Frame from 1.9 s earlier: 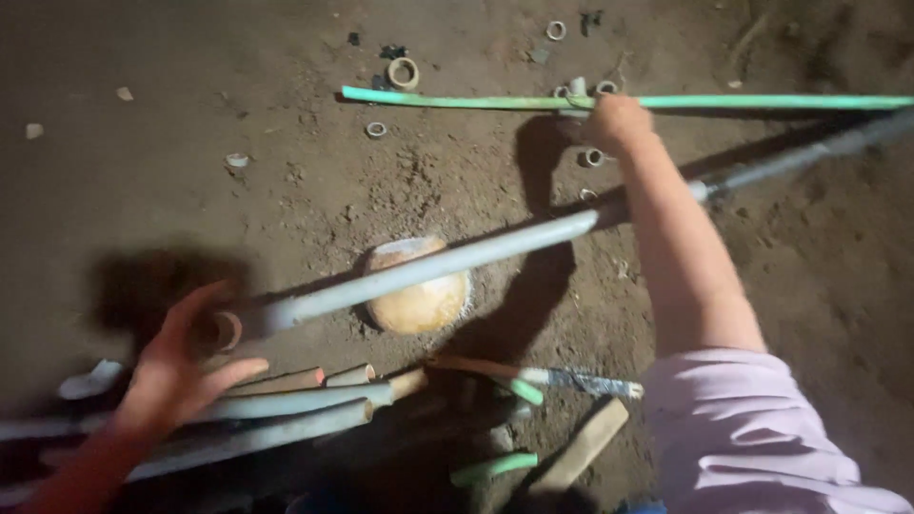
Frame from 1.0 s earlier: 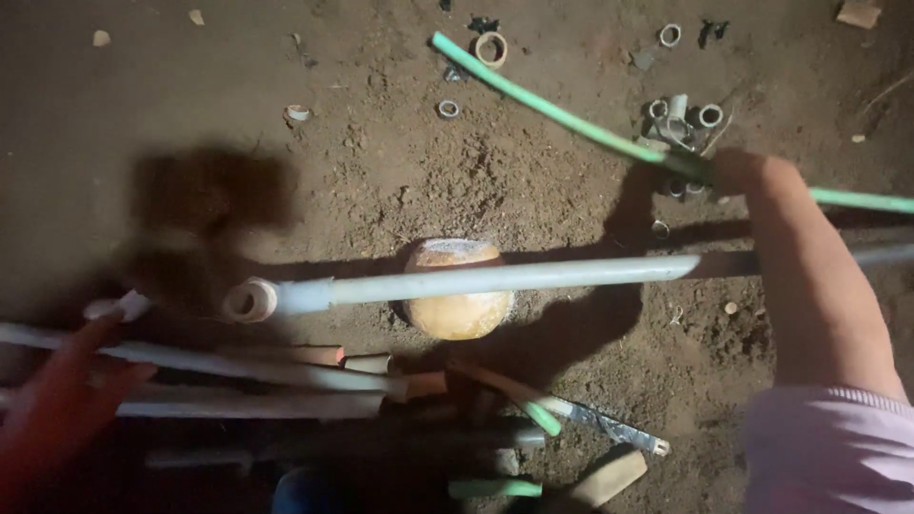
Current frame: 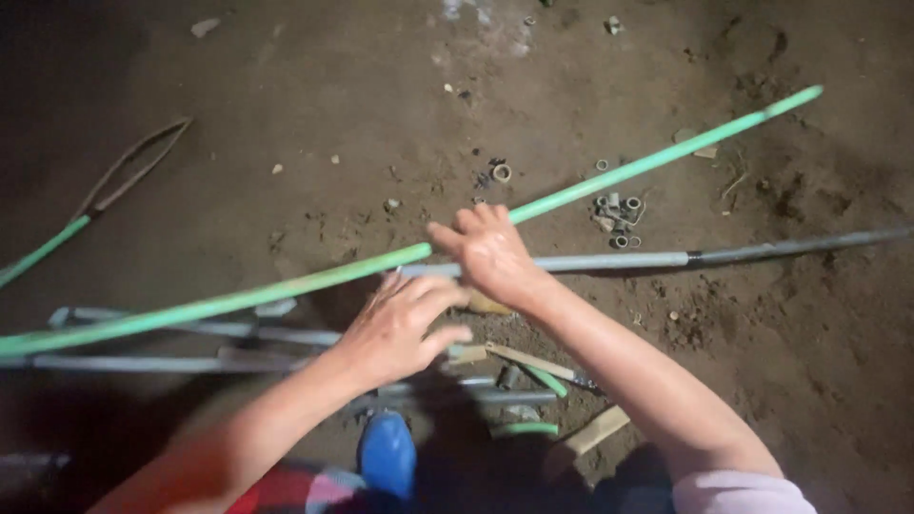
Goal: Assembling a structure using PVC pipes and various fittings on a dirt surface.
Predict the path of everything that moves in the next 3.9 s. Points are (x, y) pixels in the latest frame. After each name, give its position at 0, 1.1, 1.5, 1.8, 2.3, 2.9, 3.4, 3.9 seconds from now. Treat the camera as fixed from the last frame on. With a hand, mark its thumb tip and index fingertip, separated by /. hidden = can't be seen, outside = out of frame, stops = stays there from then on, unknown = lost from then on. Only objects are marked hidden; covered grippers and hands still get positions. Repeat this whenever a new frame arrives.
long green pipe: (414, 253) (347, 171) (366, 145) (330, 149) (348, 155) (369, 154) (373, 164) (397, 59)
left hand: (468, 338)/(468, 299) (359, 105)/(352, 116) (310, 72)/(309, 64) (316, 81)/(316, 74) (328, 184)/(331, 177) (344, 245)/(350, 234) (411, 66)/(417, 63) (422, 51)/(412, 30)
right hand: (446, 253)/(428, 232) (472, 289)/(474, 254) (447, 298)/(440, 276) (466, 303)/(469, 286) (476, 302)/(477, 280) (471, 281)/(471, 257) (477, 290)/(475, 266) (484, 288)/(476, 262)

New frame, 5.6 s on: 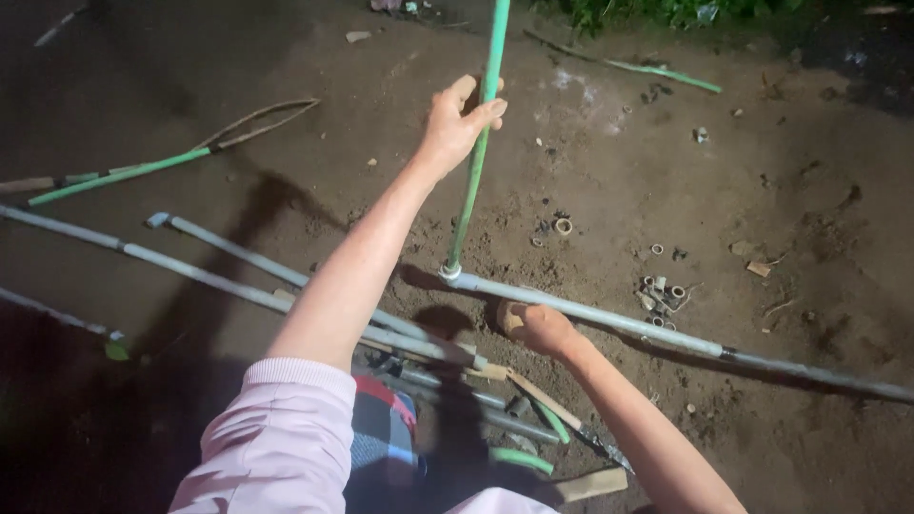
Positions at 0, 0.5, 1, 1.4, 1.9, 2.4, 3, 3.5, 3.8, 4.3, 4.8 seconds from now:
long green pipe: (488, 93) (481, 122) (518, 202) (540, 251) (528, 280) (522, 274) (565, 282) (560, 339) (554, 335) (543, 368) (563, 389)
left hand: (501, 105)/(500, 90) (505, 52)/(510, 51) unknown
right hand: (519, 332)/(517, 322) (523, 331)/(523, 320) (530, 307)/(526, 284) (606, 271)/(618, 233) (567, 286)/(581, 290) (574, 288)/(596, 286) (613, 301)/(629, 313) (564, 348)/(573, 353) (564, 345)/(575, 352) (551, 384)/(569, 386) (574, 345)/(579, 312)

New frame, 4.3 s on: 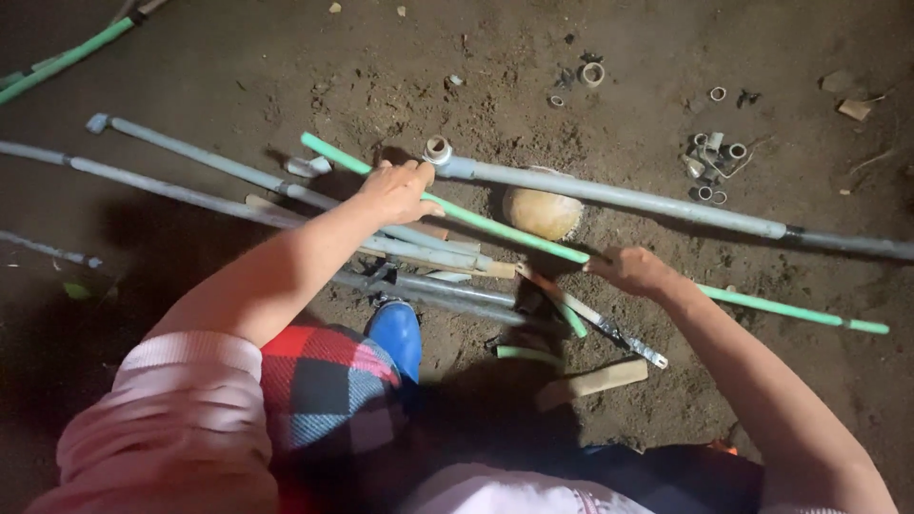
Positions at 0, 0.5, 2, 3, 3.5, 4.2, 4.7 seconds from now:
long green pipe: (578, 257) (598, 280) stops
long gray pipe with dark extension: (735, 221) (735, 221) (738, 219) (739, 224) (727, 226) (602, 204) (602, 204)
gray elbow fitting with white collar: (447, 160) (447, 160) (450, 154) (425, 136) (362, 177) (351, 174) (355, 169)
left hand: (440, 209)/(421, 186) (426, 176)/(438, 122) (431, 173)/(441, 155) (400, 133)/(392, 129) (349, 196)/(349, 174) (340, 194)/(350, 168) (350, 179)/(351, 162)
right hand: (588, 274)/(610, 274) (619, 225)/(628, 185) (624, 209)/(634, 202) (619, 207)/(637, 200) (622, 227)/(627, 207) (604, 228)/(625, 175) (672, 262)/(672, 222)

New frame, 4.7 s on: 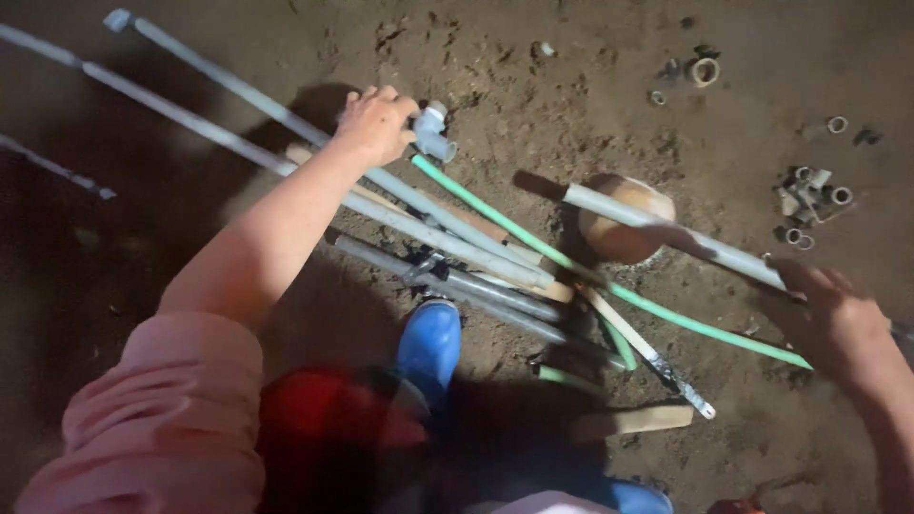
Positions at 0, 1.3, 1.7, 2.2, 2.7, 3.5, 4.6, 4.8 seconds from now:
gray pipe with small elbow end: (307, 131) (347, 119) (358, 93) (347, 80) stops
long flattened tan hose: (400, 213) (400, 213) (400, 213) (400, 213) (400, 213) (417, 230) (438, 177) (478, 147)
left hand: (408, 137)/(412, 116) (403, 156)/(421, 147) (406, 128)/(425, 120) (392, 102)/(393, 90) (409, 114)/(422, 101) (408, 219)/(395, 214) (431, 211)/(423, 180) (444, 193)/(444, 150)
right hand: (760, 311)/(772, 266) (746, 463)/(752, 424) (743, 471)/(749, 431) (739, 477)/(747, 434) (738, 480)/(741, 435) (736, 479)/(737, 438) (649, 267)/(660, 207) (600, 250)/(599, 205)

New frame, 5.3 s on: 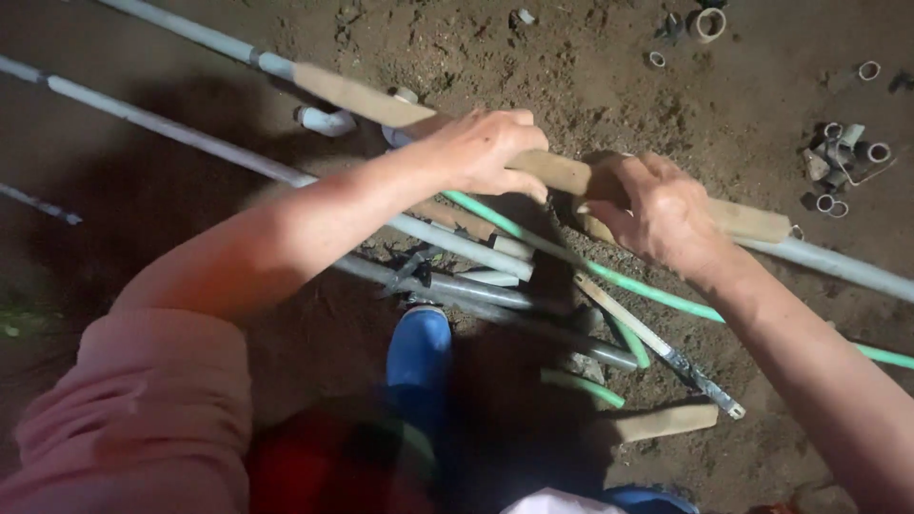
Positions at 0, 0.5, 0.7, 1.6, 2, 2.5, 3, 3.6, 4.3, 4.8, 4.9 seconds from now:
long flattened tan hose: (550, 170) (541, 162) (541, 165) (550, 120) (573, 123) (576, 116) (578, 132) (580, 150) (544, 113) (511, 115) (518, 101)
left hand: (541, 191)/(543, 150) (544, 178)/(534, 146) (554, 187)/(547, 151) (579, 121)/(582, 111) (566, 96)/(575, 89) (593, 105)/(605, 98) (600, 132)/(602, 127) (595, 141)/(597, 137) (565, 131)/(585, 106) (591, 172)/(603, 140) (590, 156)/(603, 120)
right hand: (586, 209)/(605, 170) (579, 191)/(589, 153) (580, 189)/(598, 168) (596, 151)/(613, 144) (626, 165)/(662, 168) (612, 166)/(657, 159) (609, 164)/(627, 155) (624, 178)/(639, 166) (605, 177)/(641, 159) (617, 167)/(632, 165) (630, 168)/(649, 163)

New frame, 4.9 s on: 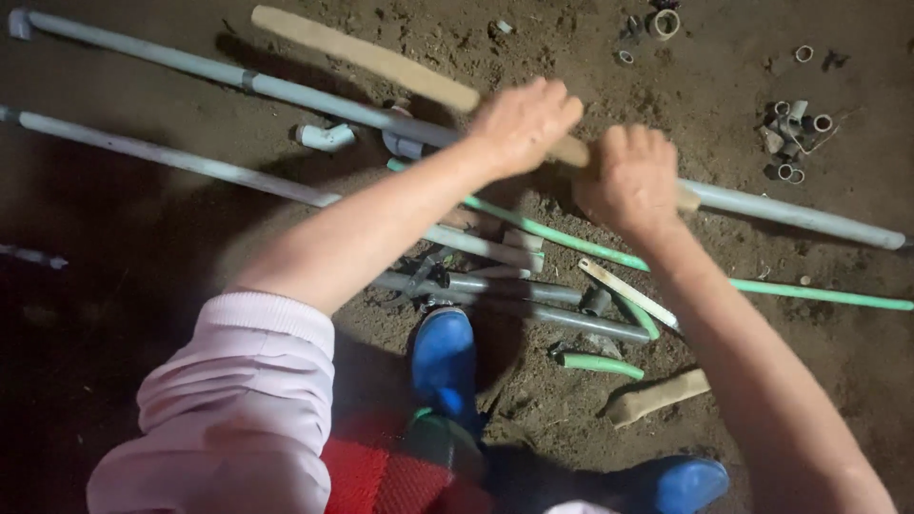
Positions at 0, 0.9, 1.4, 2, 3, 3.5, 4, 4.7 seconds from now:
long flattened tan hose: (478, 106) (417, 93) (461, 100) outside (842, 52) (815, 64) (790, 67) (773, 72)
left hand: (552, 152)/(561, 117) (570, 173)/(569, 149) (526, 160)/(535, 126) (721, 55)/(652, 57) (661, 175)/(663, 125) (655, 180)/(663, 149) (660, 146)/(647, 135) (652, 161)/(645, 145)
right hand: (591, 160)/(609, 153) (582, 167)/(592, 157) (624, 175)/(641, 173) (681, 106)/(665, 101) (675, 153)/(692, 135) (720, 142)/(737, 110) (683, 152)/(709, 135) (691, 154)/(714, 136)

